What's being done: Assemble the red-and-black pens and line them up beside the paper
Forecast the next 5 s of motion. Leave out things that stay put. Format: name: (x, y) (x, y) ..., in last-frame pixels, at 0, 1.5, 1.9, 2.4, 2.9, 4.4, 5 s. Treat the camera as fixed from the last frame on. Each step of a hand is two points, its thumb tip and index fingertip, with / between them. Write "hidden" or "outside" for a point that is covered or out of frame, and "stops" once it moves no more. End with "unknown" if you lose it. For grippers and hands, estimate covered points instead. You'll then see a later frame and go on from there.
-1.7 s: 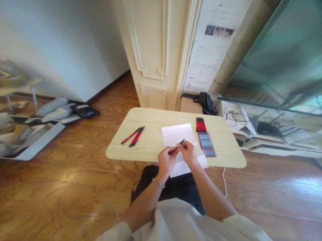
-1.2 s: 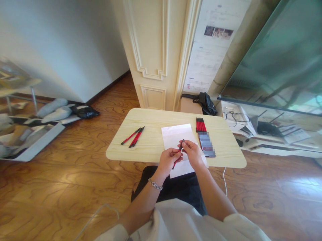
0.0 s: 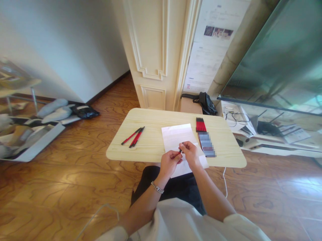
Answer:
red-and-black pen: (179, 153) (179, 161) (178, 160) (176, 151) (181, 144) (183, 129) (184, 131)
left hand: (182, 155)/(181, 154) (183, 156)/(182, 157) (183, 156)/(182, 158) (177, 148)/(177, 148) (181, 150)/(180, 146) (173, 145)/(173, 137) (174, 143)/(173, 135)
right hand: (182, 144)/(181, 146) (182, 146)/(180, 149) (182, 146)/(178, 148) (180, 149)/(176, 148) (194, 141)/(190, 142) (191, 123)/(183, 128) (178, 130)/(177, 131)

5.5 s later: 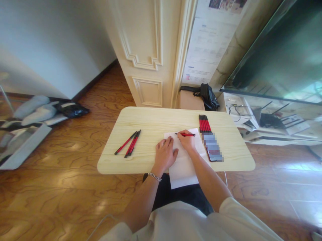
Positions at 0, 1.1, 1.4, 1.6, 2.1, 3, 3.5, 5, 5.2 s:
red-and-black pen: (186, 135) (204, 144) (207, 145) (201, 145) (187, 154) (203, 153) (219, 124) (208, 123) (208, 123)
left hand: (177, 149)/(175, 139) (177, 150)/(175, 141) (179, 152)/(178, 147) (194, 166)/(194, 160) (190, 156)/(189, 153) (206, 152)/(204, 152) (181, 147)/(178, 145) (169, 148)/(167, 146) (169, 148)/(168, 146)
right hand: (179, 133)/(179, 134) (217, 133)/(208, 143) (219, 135)/(211, 136) (215, 138)/(213, 138) (198, 161)/(196, 159) (205, 160)/(202, 156) (218, 128)/(218, 127) (210, 126)/(210, 124) (210, 126)/(210, 124)

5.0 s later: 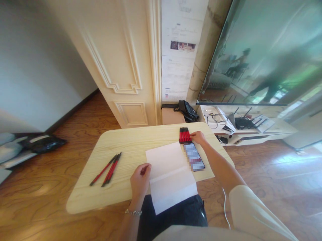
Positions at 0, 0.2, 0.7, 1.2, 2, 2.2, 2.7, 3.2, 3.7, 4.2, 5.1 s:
red-and-black pen (barrel): (114, 168) (114, 168) (114, 168) (111, 173) (162, 165) (168, 165) (167, 168) (167, 170) (167, 170) (166, 175) (166, 186)
black pen grip tip: hidden hidden hidden hidden (163, 151) (168, 152) (164, 159) (163, 159) (162, 157) (163, 160) (165, 166)
left hand: (150, 166)/(149, 165) (150, 166)/(150, 165) (119, 176)/(119, 174) (111, 179)/(111, 180) (159, 175)/(160, 177) (167, 176)/(168, 175) (162, 178)/(164, 172) (154, 177)/(155, 175) (155, 176)/(156, 172) (168, 173)/(169, 177) (167, 176)/(172, 176)
right hand: (191, 137)/(190, 135) (191, 137)/(190, 135) (190, 142)/(191, 141) (184, 160)/(184, 156) (165, 167)/(163, 164) (169, 165)/(167, 166) (167, 168)/(168, 170) (169, 160)/(169, 160) (162, 157)/(164, 161) (164, 160)/(163, 164) (167, 162)/(165, 164)

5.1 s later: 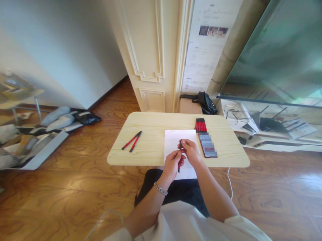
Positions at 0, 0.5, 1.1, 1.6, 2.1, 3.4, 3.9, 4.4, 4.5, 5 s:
red-and-black pen (barrel): (180, 160) (180, 160) (180, 160) (179, 160) (178, 163) (176, 165) stops
black pen grip tip: (181, 145) (181, 146) (181, 147) (181, 145) (182, 137) (177, 144) stops
thin pen ink refill: hidden hidden hidden hidden (180, 147) (178, 147) (178, 148) (176, 148) (177, 148) (185, 143)
left hand: (182, 152)/(185, 154) (182, 152)/(185, 152) (182, 153)/(184, 151) (183, 153)/(183, 151) (181, 154)/(182, 152) stops
right hand: (182, 141)/(180, 143) (182, 141)/(181, 141) (182, 142)/(181, 141) (182, 142)/(180, 142) (185, 134)/(183, 133) (181, 137)/(181, 142) (182, 135)/(182, 139) (180, 141)/(182, 146) (179, 144)/(178, 147) (185, 142)/(186, 143)

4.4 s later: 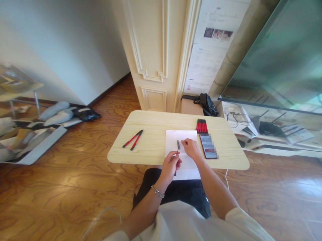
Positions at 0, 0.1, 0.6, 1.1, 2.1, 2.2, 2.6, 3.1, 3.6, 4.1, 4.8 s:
red-and-black pen (barrel): (176, 164) (176, 164) (177, 165) (180, 162) (182, 162) (181, 162) (182, 156) (195, 145) (193, 145) (193, 144) (191, 141)
thin pen ink refill: (179, 148) (179, 148) (187, 144) stops
right hand: (182, 141)/(183, 146) (181, 144)/(180, 147) (186, 142)/(187, 143) (183, 148)/(180, 150) (190, 142)/(190, 143) (189, 142)/(189, 143) (184, 156)/(183, 154) (195, 144)/(194, 146) (193, 150)/(191, 149) (186, 155)/(183, 152) (192, 142)/(193, 144)

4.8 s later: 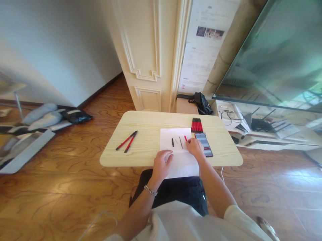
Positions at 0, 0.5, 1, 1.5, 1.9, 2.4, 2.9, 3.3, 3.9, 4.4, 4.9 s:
red-and-black pen (barrel): (187, 141) (171, 153) (171, 154) (175, 154) stops
thin pen ink refill: (181, 142) (181, 142) (181, 142) (181, 142) (181, 142) (181, 142) (180, 140) (185, 137) (181, 141) (179, 144) (177, 145)
left hand: (172, 155)/(174, 152) (173, 151)/(175, 149) (176, 153)/(177, 150) (180, 154)/(181, 151) (180, 154)/(181, 152) (179, 154)/(180, 151) (177, 153)/(178, 149) (180, 152)/(180, 149) (179, 153)/(180, 149) (179, 153)/(181, 152) (178, 153)/(179, 151)
right hand: (187, 141)/(188, 144) (184, 144)/(183, 142) (185, 141)/(184, 141) (181, 147)/(179, 145) (179, 149)/(178, 148) (183, 139)/(182, 139) (182, 140)/(182, 140) (186, 134)/(184, 134) (181, 140)/(180, 139) (179, 145)/(178, 147) (177, 146)/(176, 145)

